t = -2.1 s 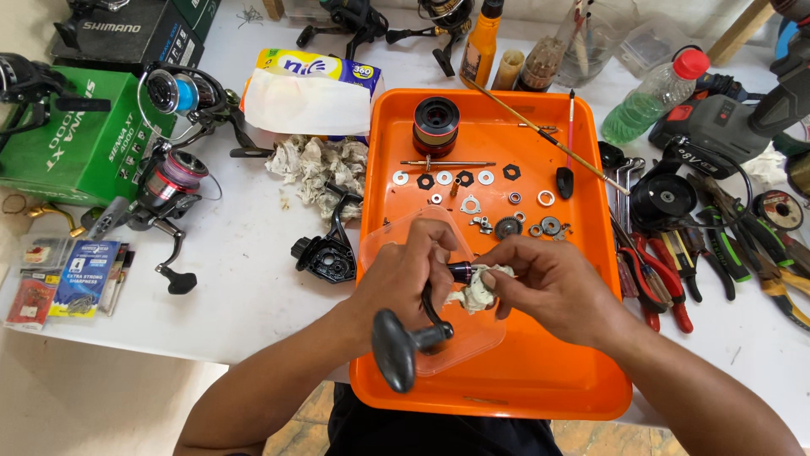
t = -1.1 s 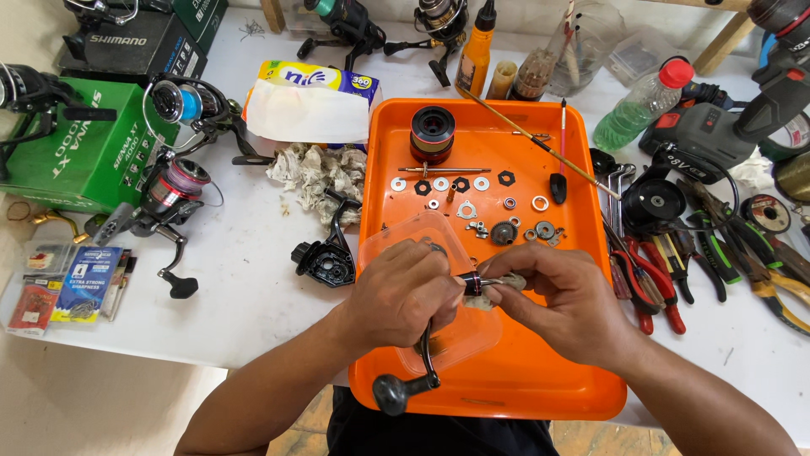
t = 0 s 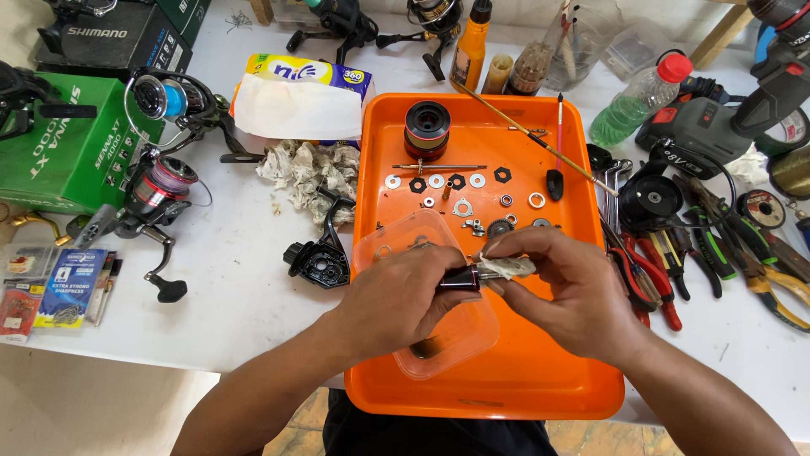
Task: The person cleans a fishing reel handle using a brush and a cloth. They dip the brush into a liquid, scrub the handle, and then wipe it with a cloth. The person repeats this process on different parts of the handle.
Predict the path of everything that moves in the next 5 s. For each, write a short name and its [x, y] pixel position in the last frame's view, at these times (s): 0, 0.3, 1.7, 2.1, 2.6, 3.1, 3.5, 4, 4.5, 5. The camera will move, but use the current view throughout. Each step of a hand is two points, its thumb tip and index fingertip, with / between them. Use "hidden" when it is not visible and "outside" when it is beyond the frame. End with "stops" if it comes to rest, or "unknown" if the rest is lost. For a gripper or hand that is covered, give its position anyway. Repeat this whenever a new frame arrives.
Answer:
black fishing reel handle: [437, 279] [432, 276] [435, 288] [436, 304] [439, 293] [412, 288] [407, 281] [408, 284] [412, 292] [408, 291]
crumpled white wiping tissue: [506, 267] [503, 268] [490, 285] [470, 290] [474, 287] [499, 302] [500, 313] [496, 321] [485, 327] [483, 328]
left hand: [473, 289]/[462, 260] [472, 290]/[460, 260] [465, 293]/[450, 297] [457, 305]/[420, 323] [453, 292]/[438, 309] [461, 323]/[446, 297] [437, 296]/[445, 307] [426, 292]/[446, 312] [466, 345]/[430, 318] [465, 340]/[430, 320]
right hand: [489, 281]/[490, 253] [507, 276]/[491, 259] [491, 293]/[490, 289] [483, 320]/[495, 320] [479, 296]/[477, 302] [493, 309]/[491, 292] [497, 325]/[494, 306] [491, 328]/[487, 314] [501, 334]/[488, 328] [492, 339]/[484, 329]

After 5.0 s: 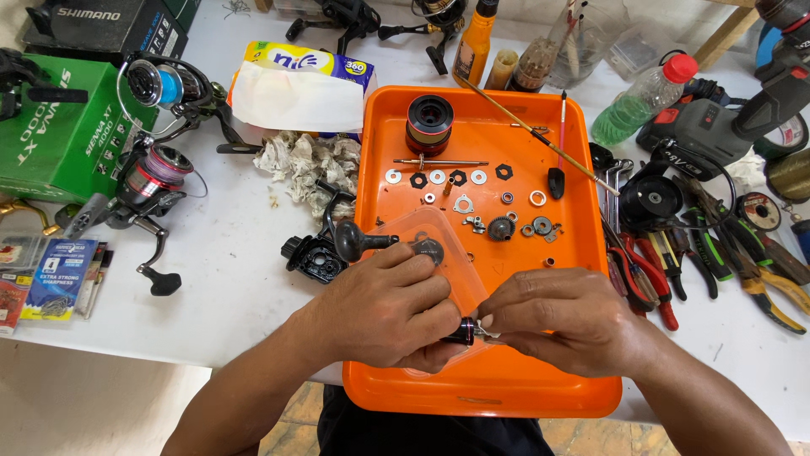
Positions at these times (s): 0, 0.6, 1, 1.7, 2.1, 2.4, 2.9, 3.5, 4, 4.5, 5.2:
black fishing reel handle: [411, 289] [416, 298] [407, 281] [412, 288] [418, 297] [406, 273] [402, 271] [405, 272] [409, 273] [407, 275] [410, 280]
crumpled white wiping tissue: [487, 327] [480, 314] [491, 319] [484, 321] [477, 312] [497, 307] [500, 311] [496, 307] [495, 319] [495, 318] [493, 303]
left hand: [468, 340]/[433, 318] [458, 331]/[434, 309] [462, 328]/[430, 311] [460, 336]/[430, 307] [456, 330]/[433, 308] [459, 311]/[428, 299] [471, 314]/[431, 290] [476, 310]/[438, 291] [464, 308]/[444, 297] [477, 322]/[436, 299] [471, 308]/[429, 295]
right hand: [496, 338]/[488, 328] [497, 333]/[487, 322] [486, 331]/[486, 314] [497, 328]/[486, 325] [498, 340]/[486, 321] [505, 298]/[501, 291] [498, 316]/[495, 291] [486, 300]/[475, 293] [492, 308]/[483, 306] [491, 307]/[481, 294] [481, 296]/[481, 286]

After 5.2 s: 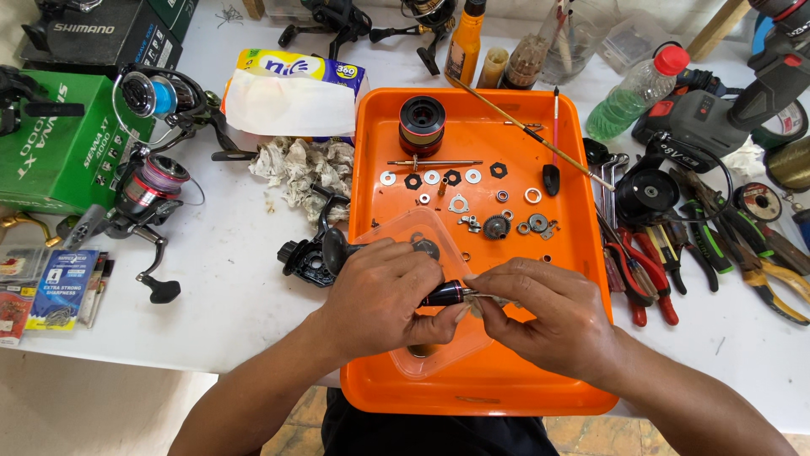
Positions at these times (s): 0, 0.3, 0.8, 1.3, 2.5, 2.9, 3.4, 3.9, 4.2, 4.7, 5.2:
crumpled white wiping tissue: [486, 301] [488, 301] [491, 303] [493, 311] [494, 301] [495, 320] [491, 320] [488, 312] [487, 313] [486, 311] [484, 323]
left hand: [463, 307]/[422, 295] [465, 305]/[422, 294] [467, 306]/[423, 295] [461, 304]/[434, 293] [451, 305]/[437, 300] [432, 312]/[432, 315] [460, 327]/[428, 312] [464, 331]/[423, 309] [464, 327]/[426, 307] [461, 329]/[427, 308] [456, 326]/[423, 312]
right hand: [474, 295]/[474, 285] [472, 299]/[473, 285] [475, 298]/[473, 285] [480, 302]/[469, 290] [483, 320]/[477, 286] [480, 335]/[481, 318] [486, 328]/[484, 318] [485, 325]/[481, 312] [486, 320]/[483, 313] [482, 326]/[479, 303] [483, 329]/[485, 320]

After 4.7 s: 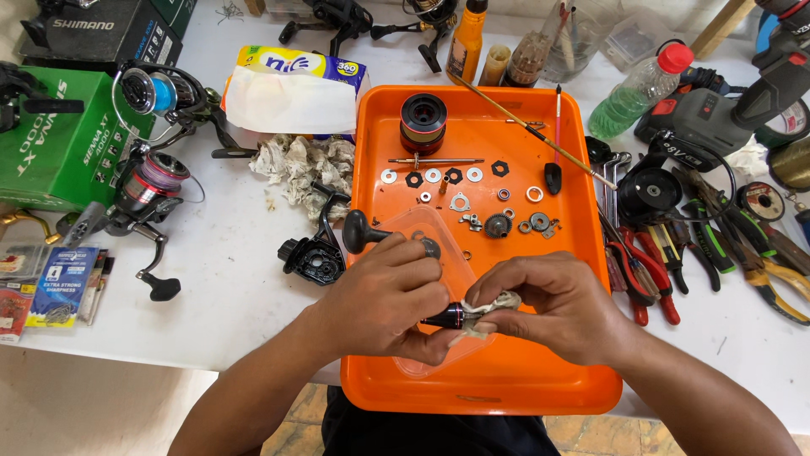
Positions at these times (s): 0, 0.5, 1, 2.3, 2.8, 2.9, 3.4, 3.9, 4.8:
black fishing reel handle: [408, 281] [411, 285] [414, 301] [403, 258] [409, 278] [409, 282] [404, 266] [397, 241] [412, 223]
crumpled white wiping tissue: [487, 310] [485, 323] [474, 318] [473, 278] [471, 314] [467, 309] [472, 294] [476, 271] [500, 275]
left hand: [461, 329]/[427, 307] [456, 325]/[424, 312] [458, 325]/[432, 314] [458, 303]/[438, 281] [462, 339]/[436, 308] [464, 341]/[438, 310] [464, 321]/[436, 290] [465, 291]/[433, 265] [485, 285]/[447, 249]
right hand: [482, 326]/[480, 303] [484, 329]/[485, 320] [493, 335]/[483, 323] [479, 296]/[476, 264] [475, 321]/[492, 324] [480, 313]/[491, 326] [473, 300]/[500, 313] [477, 275]/[494, 288] [496, 261]/[500, 297]

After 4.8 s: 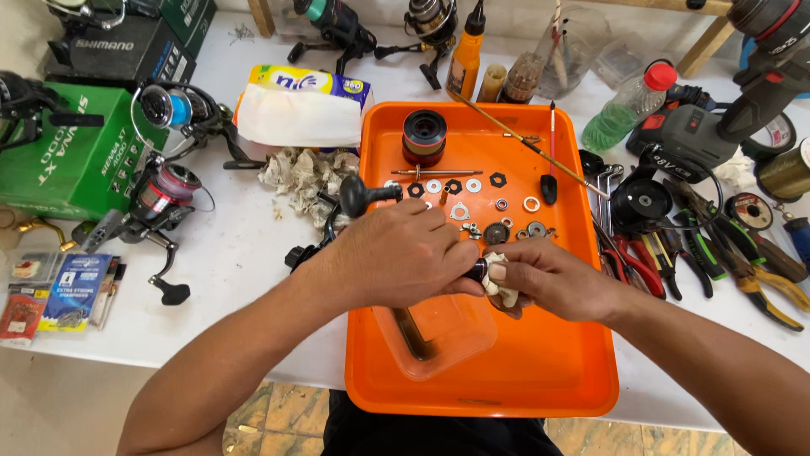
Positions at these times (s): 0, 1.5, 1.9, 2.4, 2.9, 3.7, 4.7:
black fishing reel handle: [415, 231] [410, 244] [409, 246] [417, 252] [409, 243] [417, 218] [405, 208]
crumpled white wiping tissue: [499, 281] [502, 244] [494, 249] [497, 294] [490, 281] [501, 247] [486, 259]
left hand: [484, 290]/[448, 256] [472, 283]/[476, 248] [479, 285]/[466, 252] [485, 299]/[461, 274] [480, 295]/[454, 264] [491, 207]/[452, 248] [492, 232]/[455, 226]
right hand: [495, 267]/[499, 303] [512, 263]/[497, 230] [509, 266]/[497, 245] [498, 268]/[488, 295] [495, 267]/[493, 298] [495, 250]/[494, 244] [495, 232]/[490, 260]

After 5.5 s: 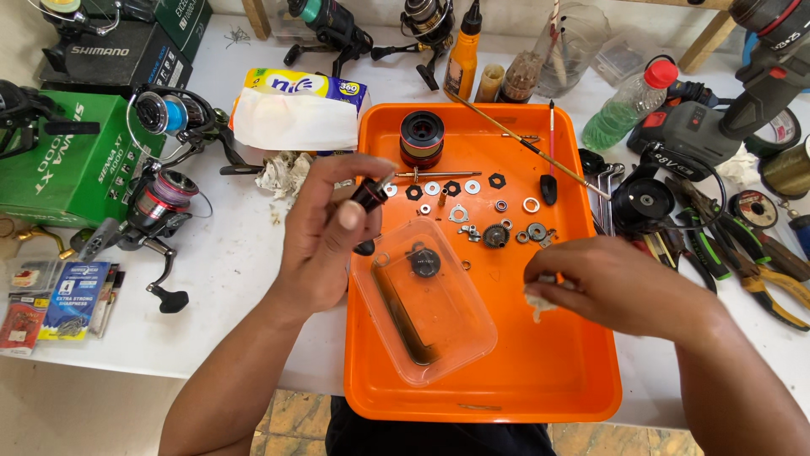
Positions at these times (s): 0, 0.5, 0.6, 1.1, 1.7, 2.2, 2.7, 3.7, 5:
black fishing reel handle: [362, 209] [390, 220] [410, 227] [462, 200] [482, 210] [484, 216] [534, 185] [514, 230] [516, 239]
crumpled white wiping tissue: [540, 300] [540, 332] stops
left hand: [355, 210]/[388, 172] [356, 183]/[397, 140] [378, 182]/[418, 163] [412, 194]/[412, 154] [438, 215]/[436, 198] [440, 224]/[446, 205] [423, 218]/[412, 142] [455, 251]/[457, 237] [508, 235]/[509, 204]
right hand: [531, 290]/[533, 288] [521, 250]/[513, 225] [487, 265]/[480, 213] [494, 217]/[492, 216] [516, 220]/[520, 211] [514, 223]/[523, 217] [581, 186]/[583, 184] [571, 235]/[603, 207] [534, 277]/[531, 229]

